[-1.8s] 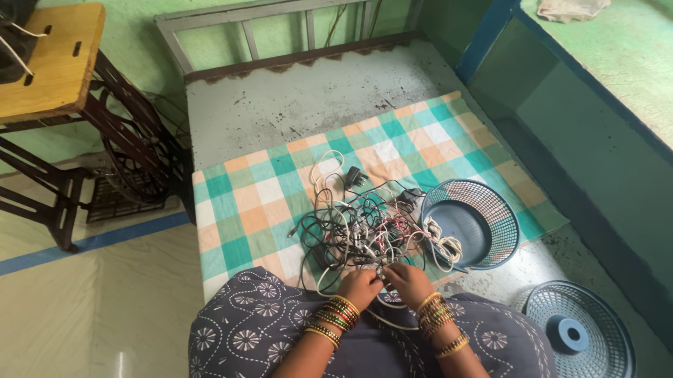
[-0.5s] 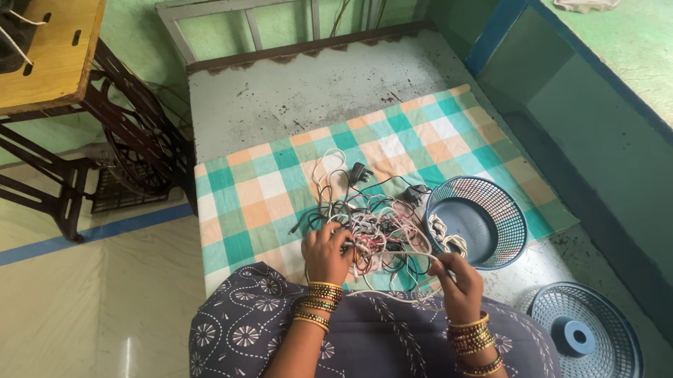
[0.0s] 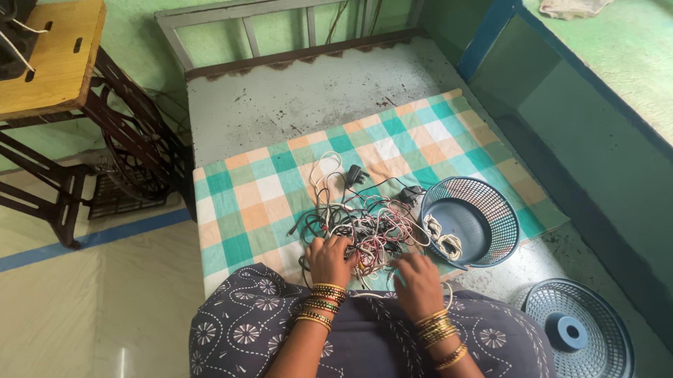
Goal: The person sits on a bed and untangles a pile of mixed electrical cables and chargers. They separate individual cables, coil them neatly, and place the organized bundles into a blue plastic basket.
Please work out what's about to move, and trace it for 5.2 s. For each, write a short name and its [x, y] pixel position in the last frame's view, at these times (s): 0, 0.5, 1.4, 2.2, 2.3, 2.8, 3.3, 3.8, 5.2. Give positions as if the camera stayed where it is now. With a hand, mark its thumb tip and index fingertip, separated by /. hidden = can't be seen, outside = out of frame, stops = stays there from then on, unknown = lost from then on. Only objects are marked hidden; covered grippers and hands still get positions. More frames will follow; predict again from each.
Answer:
white charging cable: [405, 283] [388, 277] [387, 286] [410, 251] [413, 253] [401, 271] [393, 263] [387, 263] [379, 277]
left hand: [356, 255]/[349, 244] [359, 260]/[353, 249] [354, 257]/[348, 245] [330, 238]/[323, 217] [333, 243]/[328, 222] [387, 285]/[376, 257] [367, 270]/[372, 263] [366, 265]/[368, 251] [381, 279]/[378, 274]
right hand: [395, 277]/[392, 262] [383, 266]/[386, 265] [368, 290]/[373, 295] [435, 267]/[428, 272] [431, 268]/[425, 273] [419, 281]/[412, 288] [414, 271]/[406, 278] [403, 271]/[395, 277] [383, 282]/[382, 263]

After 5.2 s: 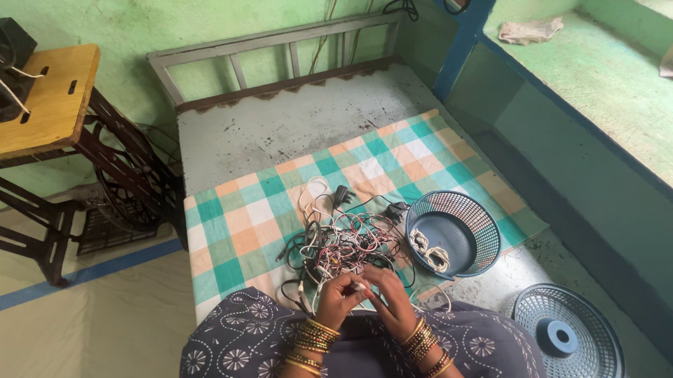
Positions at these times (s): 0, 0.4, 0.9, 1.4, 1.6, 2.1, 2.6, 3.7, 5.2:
white charging cable: [366, 291] [372, 293] [363, 289] [353, 297] [367, 291] [400, 287] [400, 292] [364, 300] [358, 293]
tangled pile of cables and chargers: [346, 240] [346, 240] [346, 240] [346, 240] [346, 240] [348, 235] [354, 221] [348, 224] [348, 224]
left hand: [368, 293]/[365, 288] [376, 289]/[377, 289] [318, 285]/[328, 291] [336, 277]/[334, 267] [375, 292]/[371, 279] [341, 258]/[325, 255] [342, 242]/[325, 233] [346, 281]/[351, 290] [342, 271]/[346, 278]
right hand: [369, 295]/[368, 276] [374, 298]/[364, 288] [378, 287]/[383, 290] [366, 301]/[370, 273] [360, 306]/[358, 291] [423, 270]/[410, 275] [409, 273]/[398, 278] [363, 302]/[363, 300] [362, 299]/[363, 307]

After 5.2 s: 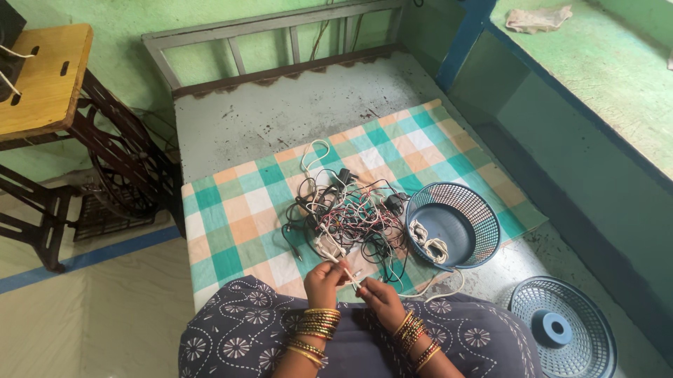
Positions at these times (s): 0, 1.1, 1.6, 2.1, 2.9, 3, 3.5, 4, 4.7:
white charging cable: [357, 283] [359, 285] [361, 283] [348, 275] [364, 278] [364, 276] [367, 260] [374, 297] [334, 267]
left hand: [342, 262]/[346, 269] [343, 267]/[350, 277] [357, 271]/[359, 272] [293, 254]/[301, 259] [356, 267]/[359, 271] [348, 266]/[352, 268] [283, 246]/[296, 246] [396, 305]/[368, 307] [189, 267]/[206, 286]
right hand: [361, 289]/[362, 297] [360, 287]/[361, 294] [363, 285]/[365, 293] [369, 283]/[369, 284] [373, 281]/[374, 284] [374, 279]/[375, 283] [402, 269]/[403, 271] [383, 309]/[381, 303] [447, 260]/[451, 263]

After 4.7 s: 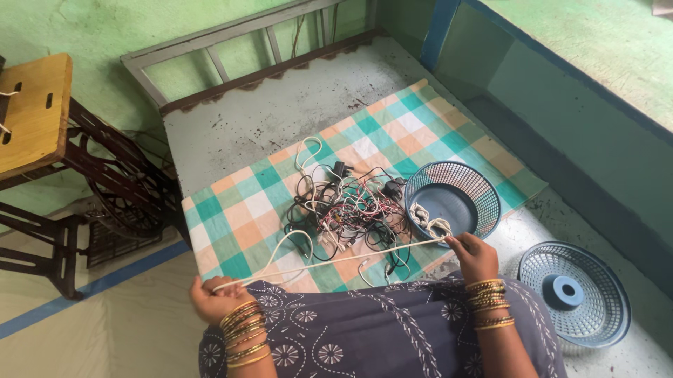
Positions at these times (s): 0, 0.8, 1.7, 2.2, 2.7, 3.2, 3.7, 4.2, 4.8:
white charging cable: [336, 261] [329, 265] [333, 274] [339, 274] [346, 275] [366, 252] [374, 279] [380, 246] [378, 274]
left hand: [192, 279]/[211, 296] [377, 284]/[380, 265] [371, 284]/[372, 287] [380, 285]/[379, 285] [373, 274]/[376, 278] [334, 261]/[338, 262] [369, 283]/[369, 285] [324, 259]/[326, 257] [368, 272]/[368, 274]
right hand: [448, 240]/[452, 242] [383, 291]/[376, 280] [383, 285]/[390, 280] [390, 271]/[388, 275] [405, 262]/[403, 261] [425, 262]/[425, 260] [374, 284]/[377, 280] [436, 242]/[434, 248] [380, 275]/[383, 272]

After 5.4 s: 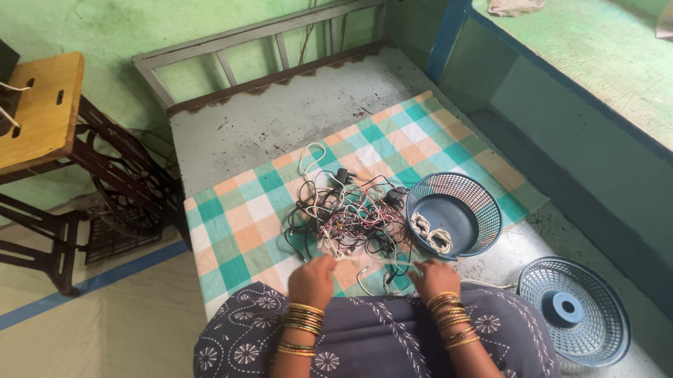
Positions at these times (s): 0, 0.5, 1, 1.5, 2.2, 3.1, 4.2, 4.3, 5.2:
white charging cable: [389, 264] [392, 271] [393, 252] [405, 267] [393, 282] [396, 273] [384, 277] stops
left hand: [328, 265]/[332, 264] [366, 279]/[367, 281] [336, 260]/[333, 265] [369, 278]/[366, 279] [355, 264]/[362, 254] [379, 288]/[379, 298] [345, 259]/[359, 243] [343, 264]/[361, 243] [369, 275]/[376, 284]
right hand: [410, 272]/[420, 262] [376, 281]/[377, 276] [414, 256]/[414, 258] [377, 278]/[381, 275] [365, 299]/[367, 294] [387, 280]/[393, 277] [363, 300]/[370, 299] [364, 298]/[373, 297] [377, 290]/[373, 264]

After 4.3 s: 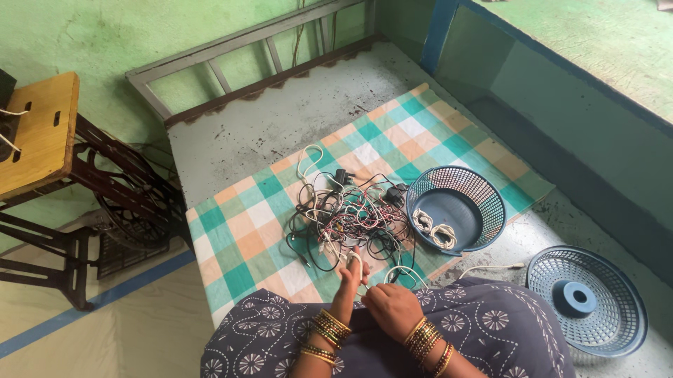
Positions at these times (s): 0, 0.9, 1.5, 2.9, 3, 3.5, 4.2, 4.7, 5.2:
white charging cable: [384, 279] [384, 281] [385, 281] [360, 293] [358, 295] [359, 296] [359, 291] [366, 281] [377, 275]
left hand: [342, 269]/[360, 245] [369, 278]/[377, 286] [379, 287]/[394, 282] [332, 260]/[332, 243] [333, 261]/[332, 243] [332, 260]/[327, 241] [342, 263]/[337, 245] [356, 266]/[346, 244] [361, 276]/[373, 258]
right hand: [365, 302]/[373, 300] [377, 293]/[372, 267] [386, 280]/[378, 271] [360, 307]/[367, 306] [358, 311]/[364, 307] [361, 309]/[366, 307] [356, 318]/[361, 315] [366, 302]/[372, 299] [375, 289]/[381, 289]

